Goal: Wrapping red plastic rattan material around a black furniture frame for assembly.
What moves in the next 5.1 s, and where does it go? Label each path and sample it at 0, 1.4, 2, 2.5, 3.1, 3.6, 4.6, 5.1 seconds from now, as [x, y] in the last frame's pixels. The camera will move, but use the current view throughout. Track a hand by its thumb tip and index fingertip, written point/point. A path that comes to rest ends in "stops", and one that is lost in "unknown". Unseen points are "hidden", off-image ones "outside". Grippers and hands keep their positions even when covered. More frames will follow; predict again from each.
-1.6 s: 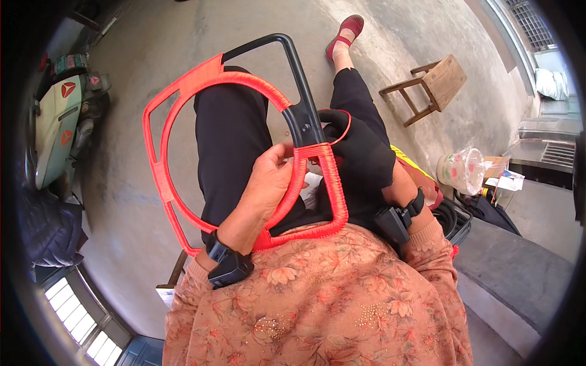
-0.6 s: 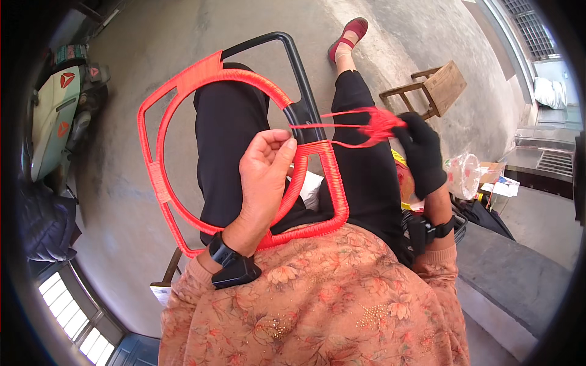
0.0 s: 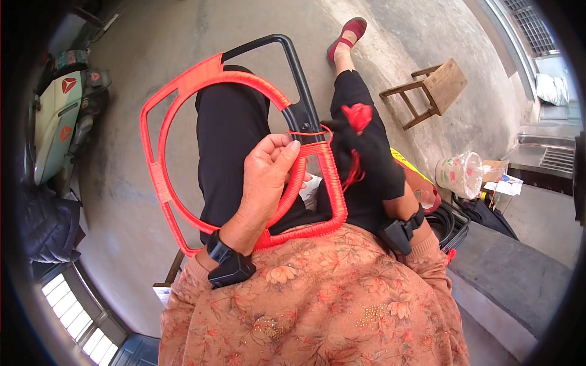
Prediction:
black metal frame partly wrapped in red rattan: [301, 121] [306, 124] [301, 120] [301, 121] [299, 115] [298, 119] [301, 121] [315, 130]
bundle of red plastic rattan strip: [357, 124] [268, 124] [270, 132] [359, 115] [313, 142] [392, 127] [401, 142] [416, 140]
left hand: [294, 141]/[295, 145] [285, 140]/[290, 134] [285, 138]/[292, 132] [291, 142]/[292, 131] [302, 156]/[298, 146] [292, 145]/[278, 128] [289, 140]/[292, 149] [296, 142]/[303, 146]
right hand: [351, 133]/[343, 132] [328, 127]/[319, 114] [336, 154]/[327, 140] [383, 161]/[379, 143] [345, 127]/[337, 114] [422, 105]/[408, 90] [402, 128]/[389, 127] [435, 165]/[431, 146]

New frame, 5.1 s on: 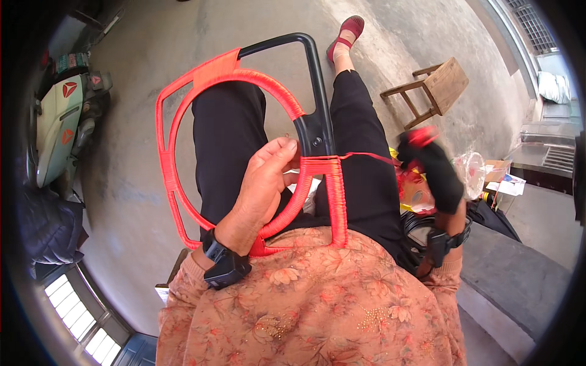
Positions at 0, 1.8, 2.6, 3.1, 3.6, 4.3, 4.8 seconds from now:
black metal frame partly wrapped in red rattan: [314, 134] [302, 125] [308, 135] [312, 130] [298, 123] stops
bundle of red plastic rattan strip: [417, 143] [371, 135] [348, 143] [434, 155] [303, 98] [430, 143] [343, 153]
left hand: [295, 146]/[302, 149] [295, 151]/[293, 148] [297, 151]/[299, 157] [302, 149]/[304, 152] [276, 138]/[286, 134] [288, 147]/[291, 141] [290, 146]/[291, 145]
right hand: [436, 167]/[431, 149] [358, 132]/[346, 131] [329, 154]/[333, 160] [447, 139]/[441, 135] [308, 147]/[285, 124] [457, 142]/[451, 128] [335, 153]/[326, 145]

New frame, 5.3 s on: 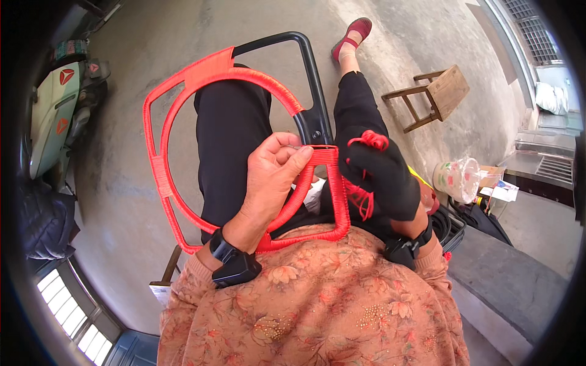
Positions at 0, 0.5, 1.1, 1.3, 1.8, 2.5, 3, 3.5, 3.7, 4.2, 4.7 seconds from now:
black metal frame partly wrapped in red rattan: [312, 125] [312, 124] [310, 126] [310, 124] [300, 121] [307, 120] [314, 127] [308, 124] stops
bundle of red plastic rattan strip: [366, 156] [450, 151] [294, 151] [281, 139] [348, 144] [351, 152] [371, 132] [416, 98] [286, 112] [275, 121] [374, 113]
left hand: [305, 147]/[302, 147] [298, 146]/[300, 151] [307, 153]/[308, 146] [290, 141]/[290, 134] [296, 146]/[286, 133] [301, 143]/[299, 142] [300, 144]/[302, 150] [275, 129]/[299, 133] [275, 131]/[292, 127] [291, 139]/[298, 131] [294, 138]/[299, 129]
right hand: [352, 168]/[355, 165] [449, 151]/[451, 149] [319, 162]/[314, 126] [334, 129]/[341, 94] [370, 143]/[366, 131] [344, 154]/[334, 153] [385, 119]/[379, 130] [409, 94]/[406, 86] [318, 135]/[305, 126] [332, 156]/[322, 138] [389, 130]/[392, 106]

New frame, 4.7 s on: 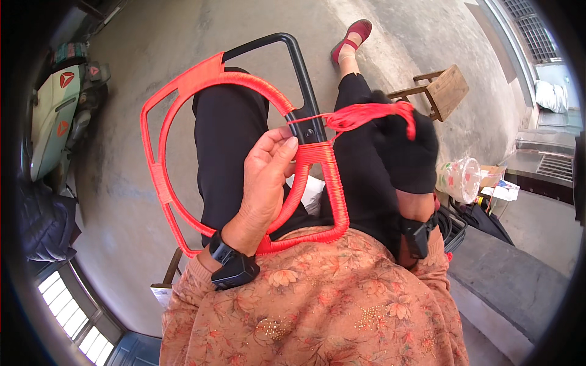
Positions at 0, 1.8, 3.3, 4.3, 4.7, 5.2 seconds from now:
bundle of red plastic rattan strip: [371, 114] [435, 137] [317, 182] stops
left hand: [291, 140]/[296, 131] [292, 142]/[296, 148] [292, 142]/[298, 138] [293, 144]/[301, 144] stops
right hand: [387, 131]/[390, 107] [449, 136]/[444, 127] [314, 162]/[307, 136] [321, 149]/[311, 141] stops

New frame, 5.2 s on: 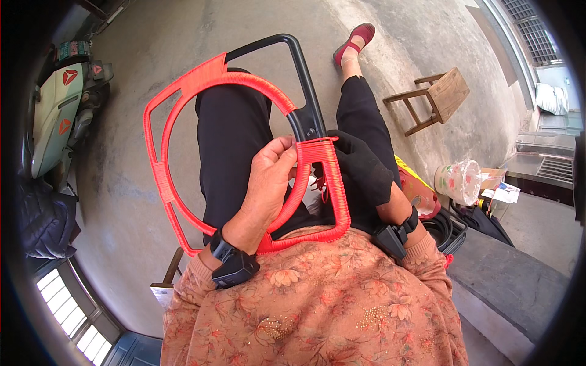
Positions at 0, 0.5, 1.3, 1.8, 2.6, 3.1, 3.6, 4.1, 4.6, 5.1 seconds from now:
black metal frame partly wrapped in red rattan: [306, 123] [306, 122] [306, 123] [307, 123] [300, 121] [306, 121] [313, 138] [316, 137] [316, 133] [310, 132]
bundle of red plastic rattan strip: [320, 183] [322, 183] [304, 157] [291, 139] [355, 119] [367, 132] [346, 144] [362, 151] [434, 160] [372, 152]
left hand: [296, 145]/[304, 145] [295, 144]/[303, 145] [294, 142]/[299, 142] [296, 141]/[300, 141] [283, 143]/[279, 134] [293, 138]/[296, 140] [302, 154]/[305, 160] [303, 152]/[308, 159] [302, 150]/[305, 152] [298, 151]/[306, 158]
right hand: [324, 149]/[313, 144] [323, 150]/[312, 144] [324, 164]/[316, 160] [314, 151]/[307, 144] [358, 132]/[353, 117] [362, 122]/[354, 119] [332, 155]/[329, 158] [358, 149]/[346, 153] [427, 152]/[420, 153] [367, 146]/[356, 143]

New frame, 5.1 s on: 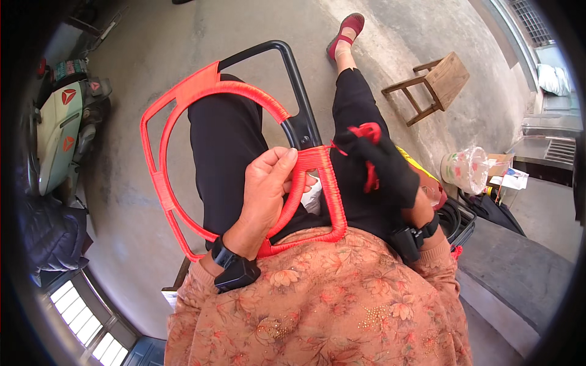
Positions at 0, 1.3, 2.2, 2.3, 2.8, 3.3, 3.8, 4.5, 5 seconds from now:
black metal frame partly wrapped in red rattan: [300, 131] [301, 127] [298, 129] [298, 130] [316, 147] [294, 122] [287, 126] [295, 138] [304, 161]
bundle of red plastic rattan strip: [368, 146] [302, 173] [367, 130] [368, 132] [350, 152] [410, 144] [400, 161] [402, 165] [361, 133]
left hand: [290, 151]/[298, 157] [291, 152]/[296, 150] [286, 147]/[290, 152] [286, 147]/[290, 152] [305, 162]/[306, 170] [293, 141]/[303, 142] [319, 161]/[319, 164] [288, 151]/[294, 161] [282, 165]/[297, 169]
right hand: [362, 140]/[351, 138] [311, 160]/[311, 157] [375, 103]/[363, 117] [375, 102]/[366, 120] [331, 157]/[329, 158] [405, 121]/[391, 121] [390, 142]/[380, 144] [393, 147]/[383, 152] [368, 138]/[364, 122]

